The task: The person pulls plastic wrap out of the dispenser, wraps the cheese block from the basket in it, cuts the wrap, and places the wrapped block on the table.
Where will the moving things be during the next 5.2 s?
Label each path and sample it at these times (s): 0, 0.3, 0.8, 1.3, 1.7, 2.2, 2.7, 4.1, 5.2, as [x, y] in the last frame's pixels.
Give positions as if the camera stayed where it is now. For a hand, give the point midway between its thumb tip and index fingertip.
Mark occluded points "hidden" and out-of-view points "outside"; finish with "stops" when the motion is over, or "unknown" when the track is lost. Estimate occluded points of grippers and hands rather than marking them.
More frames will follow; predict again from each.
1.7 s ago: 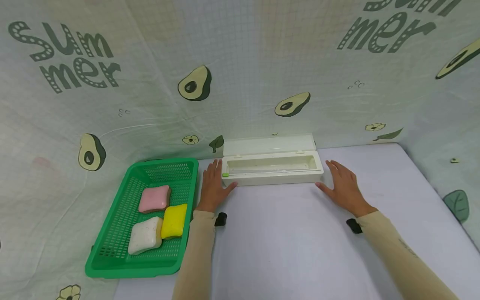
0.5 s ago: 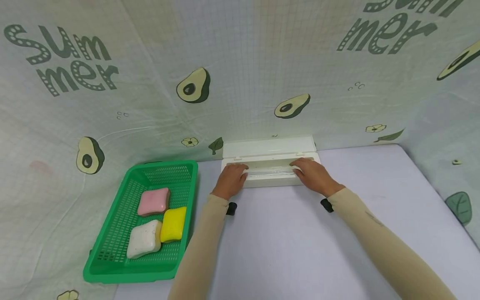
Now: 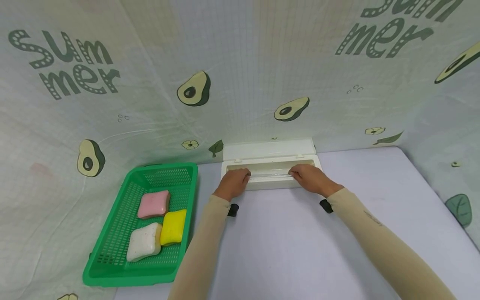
left hand: [251, 178] [251, 179] [248, 179] [247, 178] [246, 175] [238, 178] [237, 179] [235, 181] [234, 177]
right hand: [293, 176] [297, 176] [299, 175] [301, 173] [303, 172] [304, 173] [306, 174] [313, 177] [318, 170]

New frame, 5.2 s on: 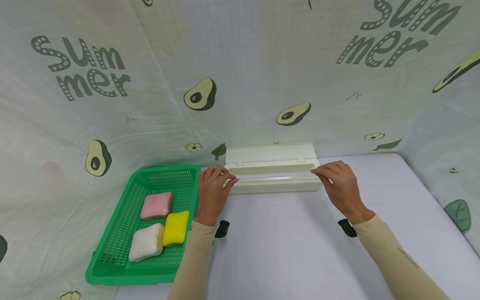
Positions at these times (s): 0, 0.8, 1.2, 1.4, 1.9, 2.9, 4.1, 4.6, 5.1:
clear plastic wrap sheet: [274, 175] [276, 173] [276, 174] [277, 173] [278, 170] [280, 169] [282, 174] [284, 198] [281, 229]
left hand: [237, 179] [235, 175] [233, 174] [233, 172] [231, 166] [225, 159] [220, 166] [229, 220] [241, 279]
right hand: [319, 174] [327, 170] [332, 169] [334, 167] [338, 160] [350, 154] [370, 160] [377, 214] [348, 285]

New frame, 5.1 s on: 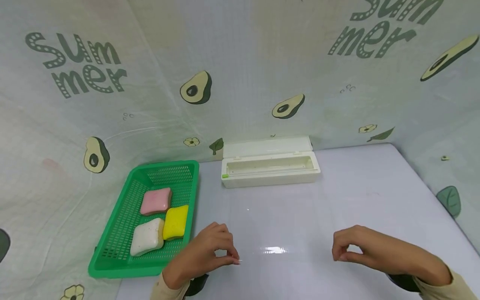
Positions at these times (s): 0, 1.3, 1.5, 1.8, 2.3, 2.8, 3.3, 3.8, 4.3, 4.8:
yellow cheese block: [175, 223] [175, 223] [175, 223] [175, 223] [175, 223] [179, 220] [180, 220] [178, 213] [177, 199] [207, 204]
left hand: [240, 267] [244, 290] [244, 285] [226, 255] [181, 213] [181, 222] [182, 226] [176, 217] [169, 201] [203, 205]
right hand: [342, 268] [325, 279] stops

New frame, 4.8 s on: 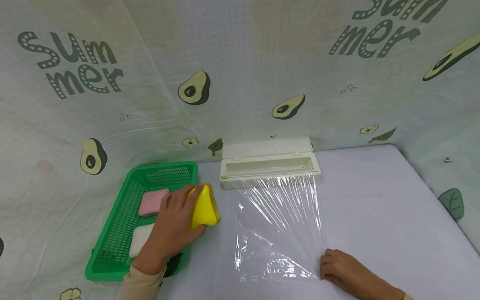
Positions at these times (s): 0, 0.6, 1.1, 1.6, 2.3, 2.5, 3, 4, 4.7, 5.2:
clear plastic wrap sheet: [277, 226] [277, 226] [277, 227] [277, 226] [278, 226] [277, 226] [277, 227] [276, 223] [276, 216] [276, 216]
yellow cheese block: [204, 208] [259, 225] [282, 237] [280, 238] stops
left hand: [201, 207] [261, 230] [286, 242] [288, 242] [281, 243] [259, 261] [247, 286] [243, 272] [242, 246] [242, 245]
right hand: [323, 285] [326, 285] [326, 285] [327, 286] [326, 285] [327, 285] [327, 286] [327, 281] [318, 241] [315, 246]

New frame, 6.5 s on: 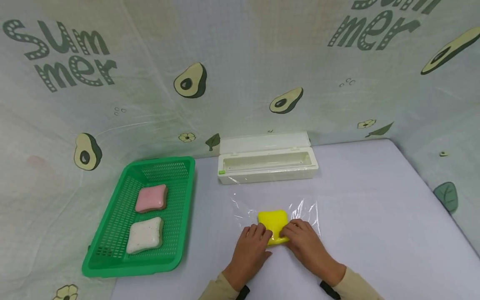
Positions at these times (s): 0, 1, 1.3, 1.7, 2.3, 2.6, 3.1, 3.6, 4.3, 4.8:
clear plastic wrap sheet: [273, 210] [270, 195] [270, 190] stops
yellow cheese block: [274, 227] [272, 209] [270, 201] [268, 196] [268, 193] stops
left hand: [271, 251] [265, 213] [265, 201] [266, 202] [266, 196] [266, 194] [256, 182] [231, 171] stops
right hand: [285, 244] [279, 218] [277, 210] [277, 201] [276, 193] [276, 191] [275, 192] [275, 192] [274, 193] [258, 193]

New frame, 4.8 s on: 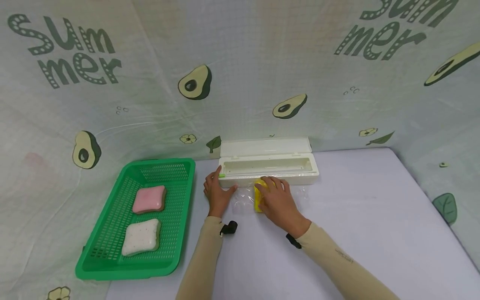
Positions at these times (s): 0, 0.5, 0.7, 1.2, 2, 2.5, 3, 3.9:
small green slide cutter: [222, 175] [222, 175] [222, 175] [223, 174] [232, 174] [246, 174] [264, 173] [269, 172]
right hand: [259, 197] [228, 180] [224, 177] [223, 175] [233, 175] [248, 174] [266, 174] [273, 174]

